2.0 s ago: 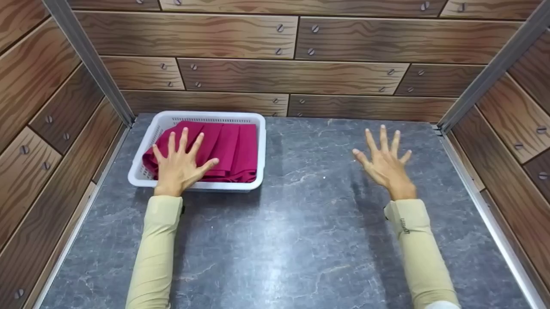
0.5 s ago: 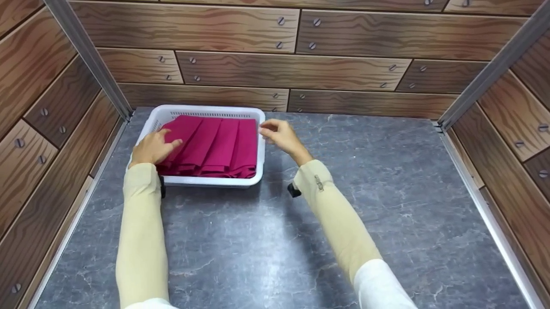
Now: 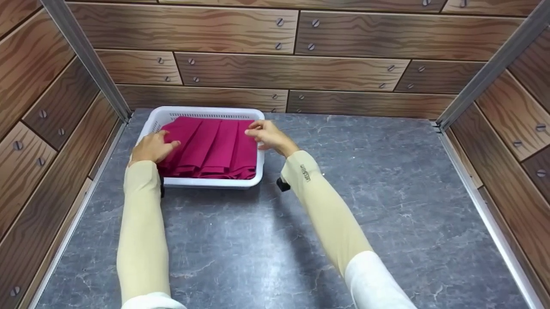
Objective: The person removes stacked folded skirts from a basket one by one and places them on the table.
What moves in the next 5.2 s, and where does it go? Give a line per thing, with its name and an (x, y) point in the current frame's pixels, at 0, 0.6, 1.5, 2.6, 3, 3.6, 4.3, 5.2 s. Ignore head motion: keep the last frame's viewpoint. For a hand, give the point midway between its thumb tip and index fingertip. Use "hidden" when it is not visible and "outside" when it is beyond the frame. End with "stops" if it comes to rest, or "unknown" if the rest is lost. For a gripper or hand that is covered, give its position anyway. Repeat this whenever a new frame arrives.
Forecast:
left hand: (186, 142) (191, 136) (188, 140) (184, 144) (185, 144) (193, 143) (197, 145) (193, 139)
right hand: (256, 135) (245, 132) (245, 148) (241, 147) (238, 146) (233, 151) stops

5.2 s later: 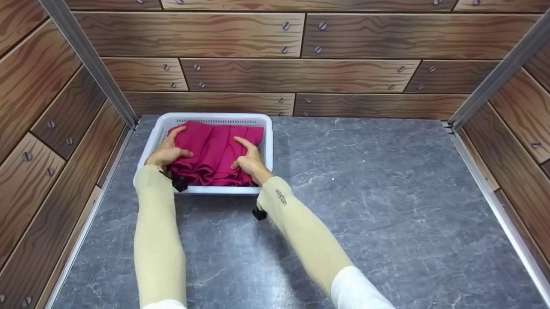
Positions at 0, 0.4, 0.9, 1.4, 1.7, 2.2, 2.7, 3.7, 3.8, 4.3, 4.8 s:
magenta pleated skirt: (214, 154) (215, 151) (218, 148) (226, 143) (235, 144) (254, 144) (271, 144) (304, 152) (307, 154) (320, 159) (322, 159)
left hand: (200, 146) (199, 141) (201, 138) (209, 134) (217, 136) (234, 137) (249, 137) (280, 146) (283, 147) (299, 154) (302, 154)
right hand: (244, 157) (245, 154) (252, 148) (261, 142) (270, 143) (289, 144) (308, 144) (343, 151) (346, 152) (356, 158) (356, 156)

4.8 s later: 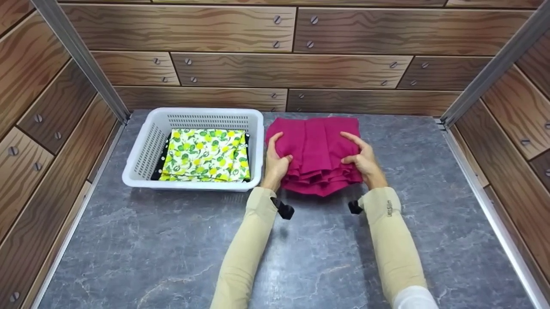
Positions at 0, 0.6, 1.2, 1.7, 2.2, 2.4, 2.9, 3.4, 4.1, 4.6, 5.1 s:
magenta pleated skirt: (313, 154) (309, 140) (312, 150) (313, 150) stops
left hand: (293, 150) (288, 137) (286, 151) (279, 156) (302, 143) (302, 136) (283, 133) (263, 130) (245, 134) (231, 138) (217, 139)
right hand: (348, 152) (341, 142) (352, 153) (359, 155) (361, 152) (358, 147) (342, 136) (327, 134) (306, 130) (290, 130) (275, 132)

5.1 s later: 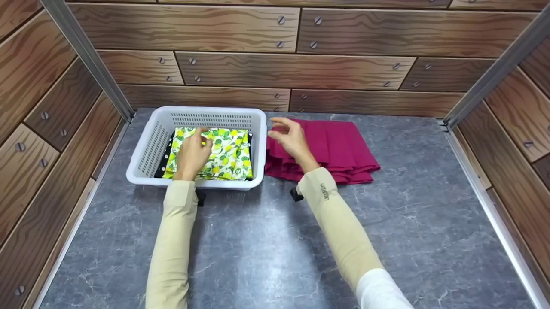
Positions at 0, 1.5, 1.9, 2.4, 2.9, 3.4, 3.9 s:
left hand: (220, 138) (194, 137) (190, 142) (190, 152) (189, 157) (187, 155) (199, 157)
right hand: (278, 132) (243, 146) (240, 150) (238, 155) (237, 158) (235, 159) (235, 164)

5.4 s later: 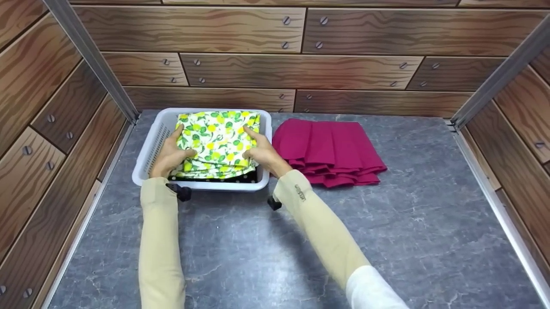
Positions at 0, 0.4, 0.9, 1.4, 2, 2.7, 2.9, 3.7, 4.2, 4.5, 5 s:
lemon print skirt: (217, 143) (225, 141) (244, 141) (263, 146) (297, 171) (321, 211) (322, 218) stops
left hand: (199, 143) (207, 141) (223, 141) (239, 147) (271, 172) (296, 210) (296, 214) (280, 204) (237, 161) (219, 148) (202, 141)
right hand: (254, 145) (264, 143) (283, 144) (303, 151) (337, 177) (357, 214) (357, 219) (360, 193) (296, 159) (274, 145) (252, 143)

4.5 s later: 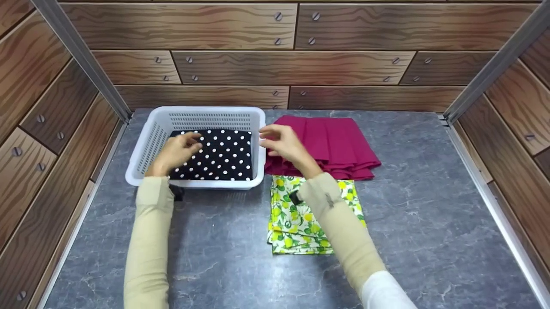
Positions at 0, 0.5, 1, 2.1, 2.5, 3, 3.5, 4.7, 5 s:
left hand: (213, 146) (196, 140) (190, 146) (196, 156) stops
right hand: (268, 142) (246, 140) (243, 146) (241, 161) (238, 163) (238, 164) (236, 162) (240, 161) (240, 158)

